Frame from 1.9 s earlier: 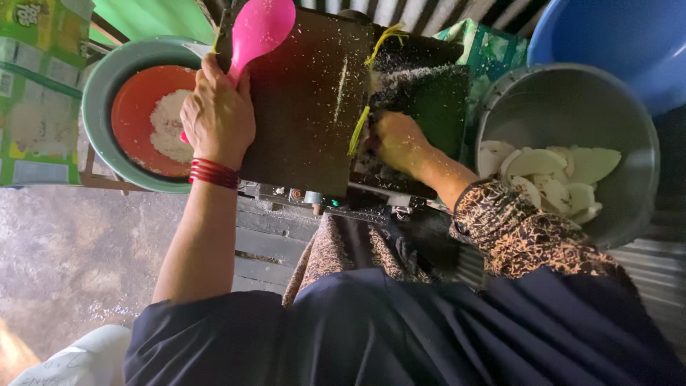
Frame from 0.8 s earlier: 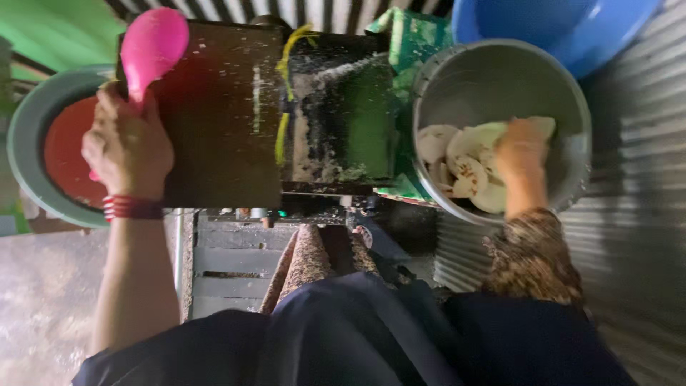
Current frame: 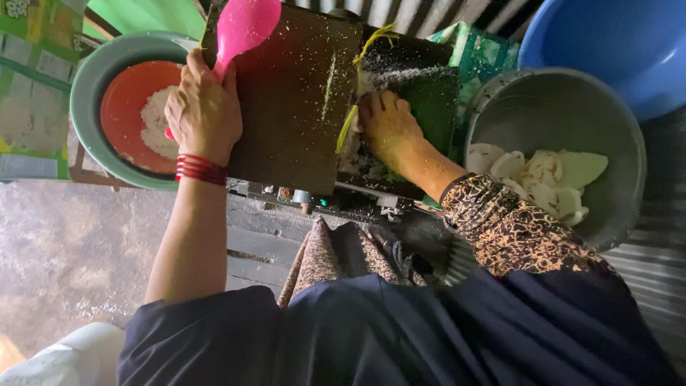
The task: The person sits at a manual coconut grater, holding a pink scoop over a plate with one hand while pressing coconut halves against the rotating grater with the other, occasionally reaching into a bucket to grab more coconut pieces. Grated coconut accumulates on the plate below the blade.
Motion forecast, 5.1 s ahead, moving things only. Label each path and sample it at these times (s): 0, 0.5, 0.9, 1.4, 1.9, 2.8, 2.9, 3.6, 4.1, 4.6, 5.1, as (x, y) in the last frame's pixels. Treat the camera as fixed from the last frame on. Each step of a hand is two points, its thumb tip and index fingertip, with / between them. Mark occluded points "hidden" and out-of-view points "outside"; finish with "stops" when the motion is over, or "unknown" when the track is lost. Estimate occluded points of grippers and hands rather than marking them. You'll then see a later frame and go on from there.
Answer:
pink plastic scoop: (242, 34) (244, 32) (247, 38) (249, 37) (247, 33) (251, 37) (250, 34) (224, 31) (234, 30) (243, 31) (242, 34)
curved white coconut slice: (395, 112) (371, 116) (369, 124) (364, 130) (365, 126) hidden hidden hidden hidden hidden hidden
large split coconut piece: hidden hidden hidden hidden hidden hidden hidden hidden (570, 140) (379, 105) (369, 111)
left hand: (231, 68)/(197, 55) (234, 66)/(197, 52) (234, 69)/(197, 53) (237, 72)/(197, 54) (236, 67)/(198, 52) (239, 70)/(201, 56) (238, 69)/(200, 55) (213, 68)/(190, 61) (225, 65)/(196, 59) (232, 65)/(199, 51) (233, 68)/(199, 55)
right hand: (371, 129)/(366, 104) (396, 125)/(392, 116) (390, 134)/(385, 120) (370, 128)/(373, 114) (379, 130)/(376, 110) (363, 140)/(372, 131) (362, 138)/(370, 129) (501, 143)/(491, 134) (565, 140)/(584, 121) (403, 119)/(374, 80) (375, 128)/(378, 90)

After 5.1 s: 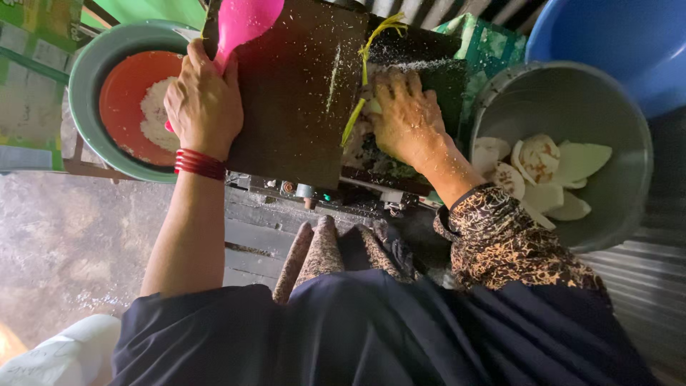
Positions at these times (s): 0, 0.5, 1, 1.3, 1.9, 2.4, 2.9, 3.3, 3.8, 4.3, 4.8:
large split coconut piece: (373, 104) (370, 109) (366, 124) (366, 127) (367, 127) (363, 128) (367, 128) (366, 132) (370, 128) (368, 132) (373, 125)
right hand: (379, 121)/(382, 83) (375, 125)/(369, 89) (377, 143)/(371, 100) (380, 145)/(371, 104) (387, 138)/(372, 102) (379, 137)/(369, 105) (388, 141)/(368, 117) (388, 146)/(366, 113) (367, 150)/(374, 97) (378, 149)/(371, 107) (386, 145)/(380, 98)

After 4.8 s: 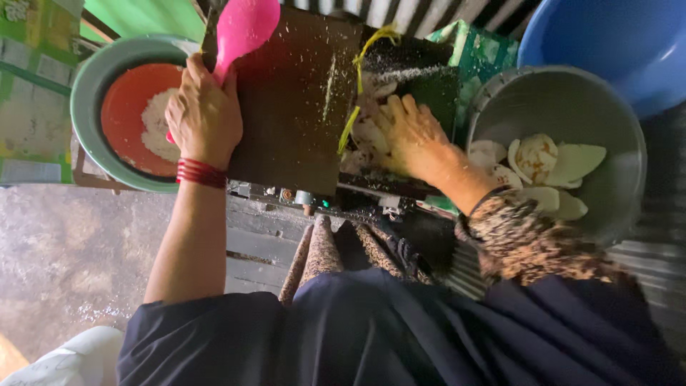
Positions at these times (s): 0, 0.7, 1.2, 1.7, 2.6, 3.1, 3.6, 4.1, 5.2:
large split coconut piece: (370, 131) (368, 135) (364, 133) (367, 129) (365, 131) (377, 134) (364, 130) (365, 131) (387, 126)
right hand: (383, 150)/(376, 105) (390, 151)/(387, 135) (388, 151)/(388, 130) (382, 140)/(371, 115) (389, 147)/(386, 139) (390, 160)/(393, 129) (374, 153)/(378, 144) (382, 151)/(383, 125) (406, 126)/(397, 111)

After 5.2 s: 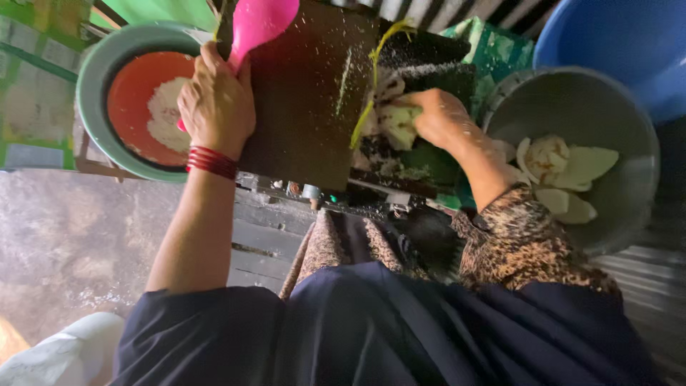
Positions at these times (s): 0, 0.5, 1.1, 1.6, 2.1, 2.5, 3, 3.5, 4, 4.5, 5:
large split coconut piece: (397, 122) (383, 113) (382, 120) (376, 122) (376, 124) (376, 126) (377, 127) (372, 126) (374, 128) (386, 96) (386, 95)
right hand: (416, 123)/(408, 108) (405, 131)/(407, 85) (401, 138)/(391, 112) (391, 142)/(396, 126) (390, 148)/(396, 132) (391, 137)/(396, 128) (391, 140)/(393, 127) (381, 136)/(384, 111) (385, 138)/(389, 131) (376, 152)/(379, 137) (373, 150)/(376, 138)

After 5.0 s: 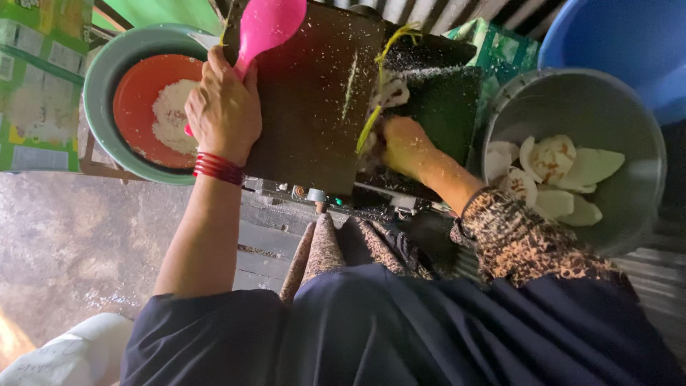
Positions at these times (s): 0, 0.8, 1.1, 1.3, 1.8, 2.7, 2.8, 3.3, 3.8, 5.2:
pink plastic scoop: (265, 29) (264, 29) (263, 25) (260, 25) (263, 29) (267, 30) (264, 27) (240, 27) (248, 24) (261, 27)
small white coconut chunk: hidden hidden hidden hidden hidden hidden hidden (526, 153) (522, 156) (389, 104)
left hand: (252, 65)/(217, 52) (252, 64)/(216, 49) (251, 61)/(215, 49) (249, 61)/(216, 52) (253, 65)/(216, 52) (254, 66)/(218, 55) (252, 68)/(218, 54) (229, 68)/(204, 59) (239, 60)/(211, 52) (249, 64)/(214, 50)
right hand: (377, 151)/(380, 140) (376, 145)/(374, 140) (395, 134)/(395, 128) (410, 93)/(417, 87) (391, 109)/(399, 101) (377, 133)/(377, 120) (375, 131)/(380, 124) (503, 141)/(536, 124) (506, 143)/(519, 129) (415, 108)/(411, 106)

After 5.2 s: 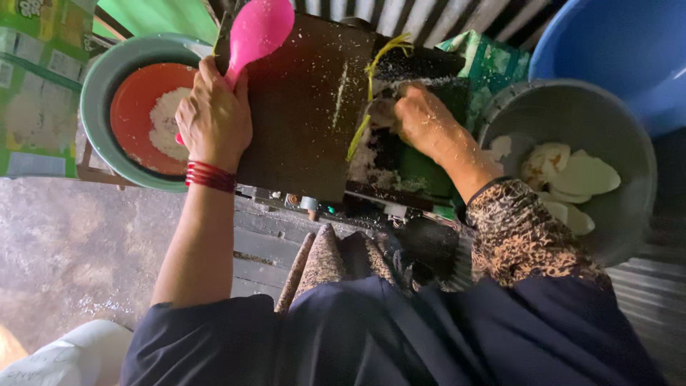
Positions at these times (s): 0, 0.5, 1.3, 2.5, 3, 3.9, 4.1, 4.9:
small white coconut chunk: (383, 113) (384, 111) (381, 114) (368, 151) stops
right hand: (409, 117)/(404, 115) (392, 125)/(403, 115) (387, 120)/(389, 107) (382, 166)/(388, 156) (368, 154)/(382, 149) (379, 152)/(376, 133) (375, 155)/(371, 131) (369, 147)/(382, 150)

